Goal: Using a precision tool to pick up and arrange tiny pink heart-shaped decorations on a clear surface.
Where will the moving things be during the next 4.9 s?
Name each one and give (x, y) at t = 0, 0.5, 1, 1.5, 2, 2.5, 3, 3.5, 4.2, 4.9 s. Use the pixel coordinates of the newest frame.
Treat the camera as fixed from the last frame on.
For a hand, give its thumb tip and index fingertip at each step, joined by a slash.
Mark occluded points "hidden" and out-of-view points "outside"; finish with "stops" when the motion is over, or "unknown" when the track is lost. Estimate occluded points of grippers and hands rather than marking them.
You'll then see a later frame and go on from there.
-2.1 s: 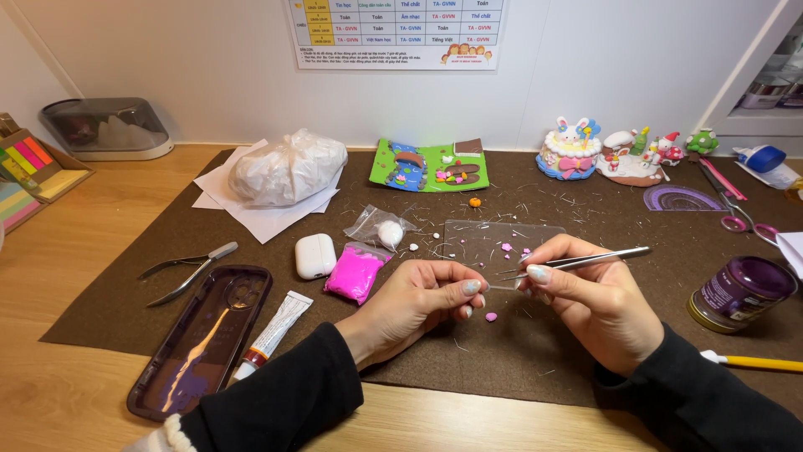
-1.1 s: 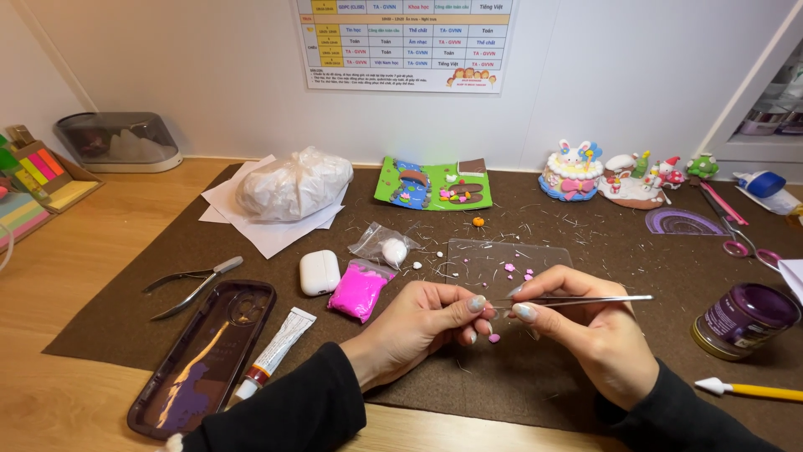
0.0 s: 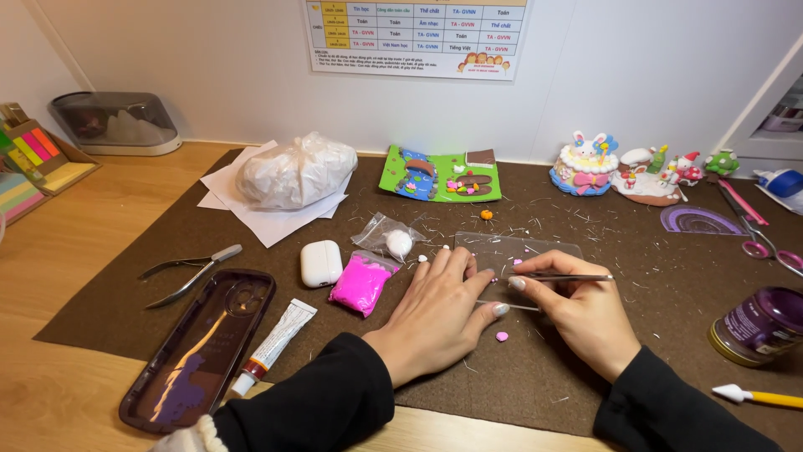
metal tweezers: (555, 277) (552, 277) (557, 274) (551, 274) (575, 268) (577, 269) (583, 267) (577, 308) (587, 291) (585, 298)
small pink clay lump: (502, 336) (502, 336) (502, 336) (502, 336) (502, 336) (502, 336) (502, 336) (502, 336) (502, 310) (503, 314)
left hand: (501, 309)/(490, 285) (504, 312)/(491, 285) (502, 310)/(488, 282) (503, 309)/(489, 285) (508, 311)/(491, 286) (506, 309)/(493, 278) (496, 305)/(494, 270) (488, 311)/(484, 308) (511, 316)/(507, 320) (505, 323)/(500, 330)
right hand: (516, 281)/(514, 275) (513, 281)/(511, 274) (515, 276)/(514, 273) (514, 280)/(510, 274) (526, 267)/(528, 266) (527, 267)/(528, 267) (533, 264)/(534, 264) (526, 325)/(528, 327) (545, 302)/(541, 299) (533, 314)/(539, 312)

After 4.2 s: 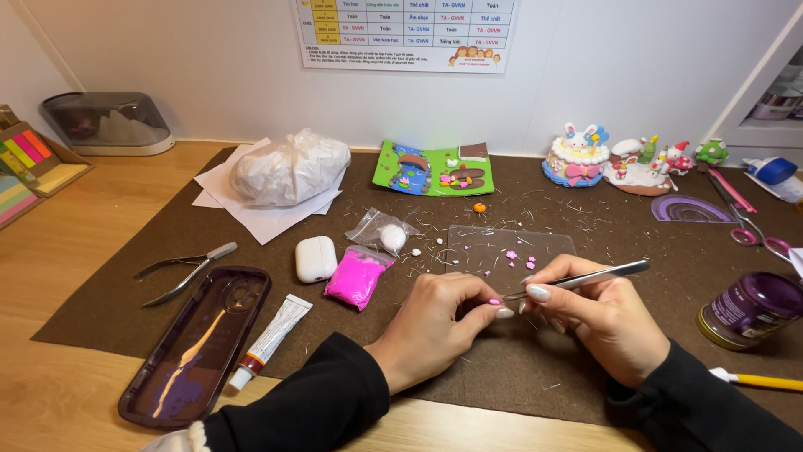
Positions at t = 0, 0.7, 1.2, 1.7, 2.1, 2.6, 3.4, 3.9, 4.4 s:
metal tweezers: (577, 281) (575, 289) (576, 288) (573, 288) (575, 281) (577, 279) (591, 267) (591, 268) (580, 280)
small pink clay lump: (494, 303) (495, 306) (497, 304) (495, 305) (492, 306) (498, 324) stops
left hand: (503, 308)/(499, 311) (497, 315)/(492, 321) (498, 312)/(496, 316) (498, 314)/(495, 320) (490, 315)/(489, 319) (515, 304)/(501, 298) (480, 262)/(491, 292) (486, 272)/(473, 295) (485, 273)/(501, 295)
right hand: (536, 294)/(533, 291) (525, 305)/(531, 304) (528, 304)/(530, 300) (525, 304)/(530, 301) (532, 294)/(536, 293) (529, 290)/(532, 290) (549, 273)/(543, 268) (547, 273)/(542, 269) (531, 289)/(527, 283)

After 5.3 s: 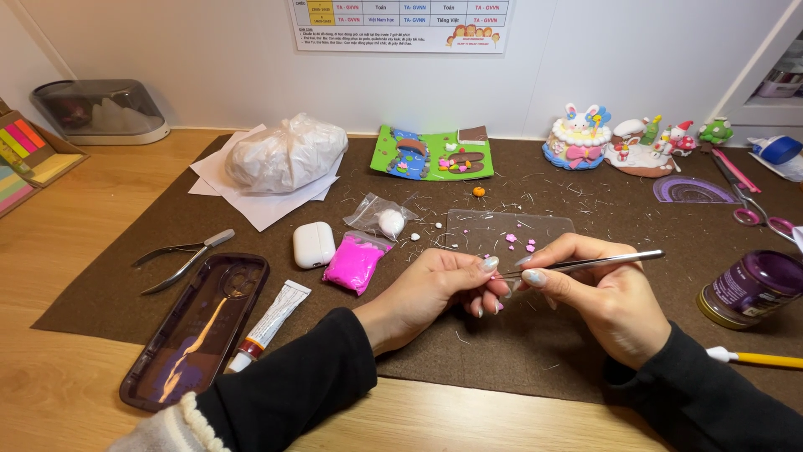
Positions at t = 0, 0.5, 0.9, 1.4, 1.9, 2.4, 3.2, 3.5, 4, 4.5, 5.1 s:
metal tweezers: (581, 265) (578, 266) (577, 264) (576, 268) (561, 280) (588, 253) (609, 233) (611, 232) stops
left hand: (494, 271)/(505, 293) (494, 273)/(501, 299) (495, 275)/(499, 297) (487, 255)/(483, 273) (492, 308)/(492, 311) (495, 266)/(484, 276) (516, 244)/(519, 242) (516, 238)/(522, 262) (508, 241)/(523, 254) (509, 240)/(520, 257) (510, 242)/(517, 260)
right hand: (530, 277)/(529, 273) (530, 280)/(530, 276) (531, 278)/(532, 276) (523, 286)/(526, 289) (515, 302)/(510, 299) (534, 270)/(533, 265) (558, 238)/(555, 234) (559, 235)/(555, 233) (557, 240)/(554, 236) (561, 238)/(558, 233) (563, 237)/(560, 232)

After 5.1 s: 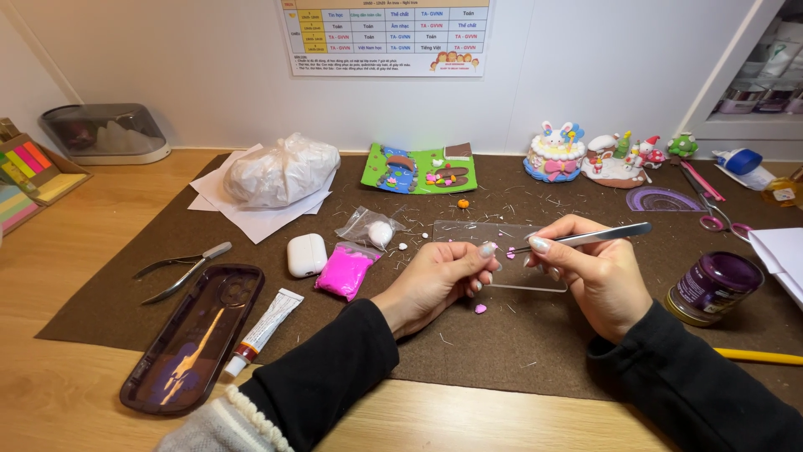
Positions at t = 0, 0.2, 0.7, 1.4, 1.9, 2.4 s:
metal tweezers: (581, 240) (580, 242) (574, 246) (587, 239) (580, 245) (553, 251)
left hand: (488, 249)/(496, 266) (487, 249)/(500, 265) (489, 250)/(500, 264) (470, 247)/(473, 238) (466, 267)/(482, 251) (448, 269)/(461, 253)
right hand: (535, 242)/(533, 238) (532, 245)/(531, 241) (524, 255)/(526, 243) (535, 244)/(536, 233) (526, 252)/(526, 240) (505, 262)/(506, 251)

